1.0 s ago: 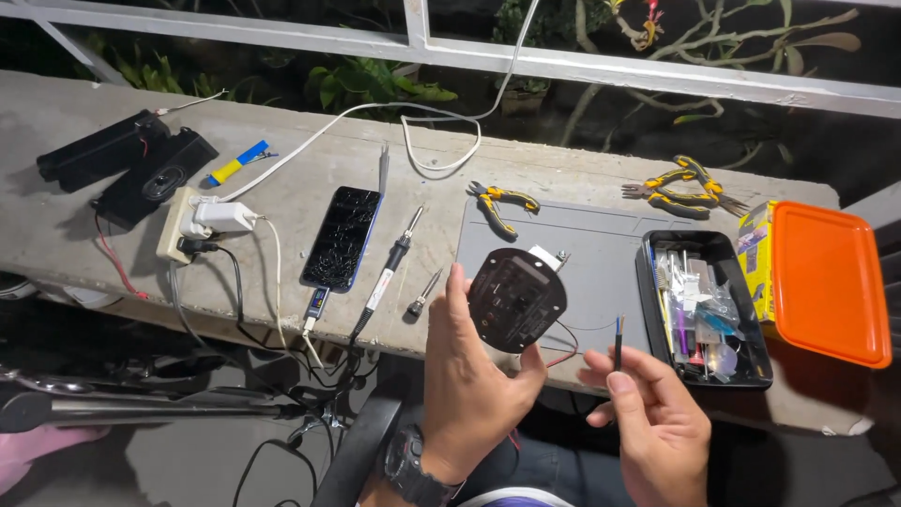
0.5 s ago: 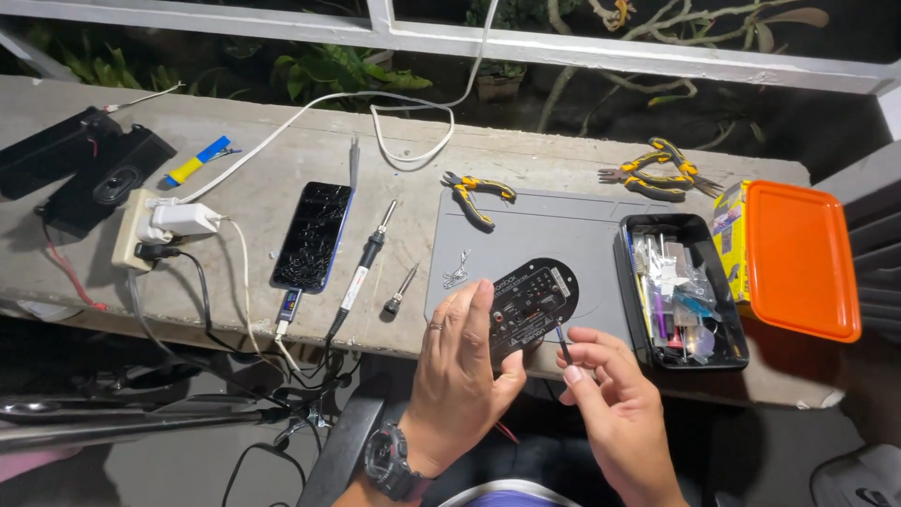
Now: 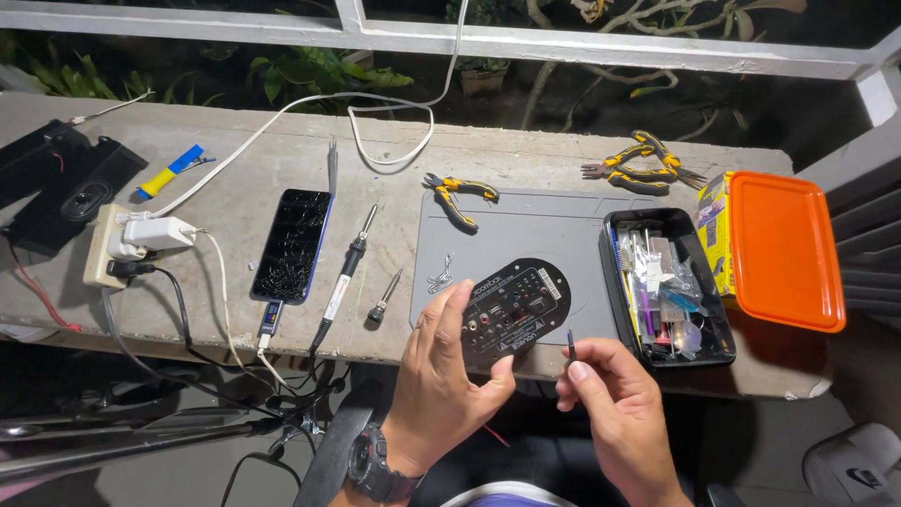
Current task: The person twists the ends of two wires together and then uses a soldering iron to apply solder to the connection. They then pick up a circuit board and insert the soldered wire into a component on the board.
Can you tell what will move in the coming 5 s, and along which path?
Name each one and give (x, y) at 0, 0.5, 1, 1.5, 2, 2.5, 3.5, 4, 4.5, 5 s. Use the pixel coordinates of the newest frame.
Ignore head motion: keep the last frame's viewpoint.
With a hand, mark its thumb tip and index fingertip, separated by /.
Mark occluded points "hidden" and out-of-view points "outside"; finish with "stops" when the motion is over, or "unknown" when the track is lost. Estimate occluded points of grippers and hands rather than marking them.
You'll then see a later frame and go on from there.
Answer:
green circuit board with black faceplate: (514, 307) (511, 310) (508, 309) (508, 309) (505, 309) (509, 313) (506, 309) (506, 306) (506, 302) (500, 287)
black cable with blue and brown wire ends: (572, 352) (541, 361) (538, 351) (524, 348) (523, 348) (521, 348) (537, 348) (546, 348) (547, 345) (553, 336)
left hand: (503, 351)/(462, 290) (474, 341)/(452, 284) (503, 360)/(486, 288) (505, 363)/(476, 291) (499, 359)/(494, 299) (507, 365)/(476, 296) (498, 355)/(485, 290) (494, 345)/(490, 293) (495, 341)/(481, 282) (481, 324)/(453, 273)
right hand: (573, 369)/(564, 357) (549, 374)/(535, 356) (543, 362)/(532, 343) (534, 358)/(520, 343) (527, 357)/(518, 342) (527, 356)/(518, 340) (537, 357)/(528, 343) (546, 352)/(536, 340) (544, 351)/(541, 339) (554, 340)/(551, 329)

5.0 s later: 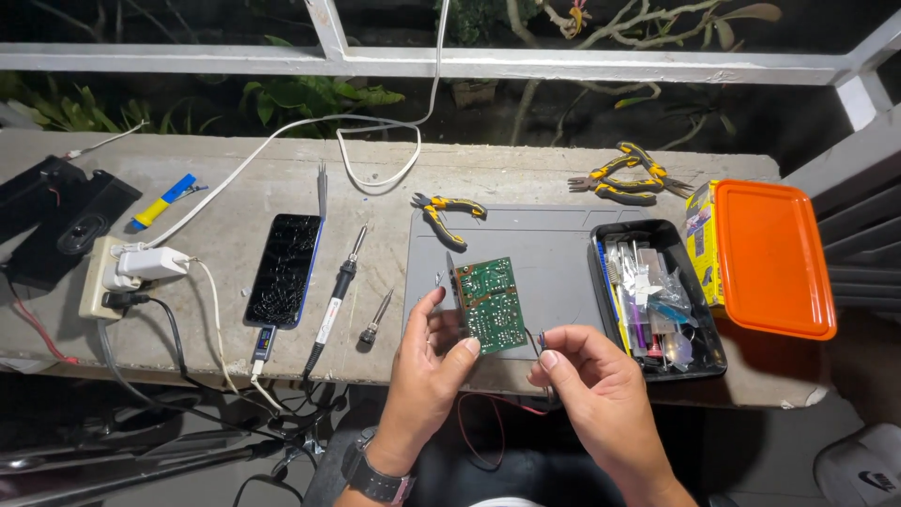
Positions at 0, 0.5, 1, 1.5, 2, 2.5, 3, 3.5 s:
green circuit board with black faceplate: (490, 304) (503, 304) (509, 309) (504, 308) (497, 312) (498, 302) (495, 312) (493, 319)
black cable with blue and brown wire ends: (543, 352) (551, 352) (555, 348) (555, 344) (549, 341) (549, 333) (546, 339) (547, 341)
left hand: (471, 342)/(443, 291) (490, 345)/(467, 283) (500, 346)/(481, 291) (506, 350)/(456, 295) (508, 358)/(441, 291) (517, 342)/(441, 293) (512, 356)/(439, 297) (511, 365)/(440, 301)
right hand: (545, 356)/(541, 344) (548, 353)/(545, 342) (554, 349)/(550, 335) (554, 342)/(551, 329) stops

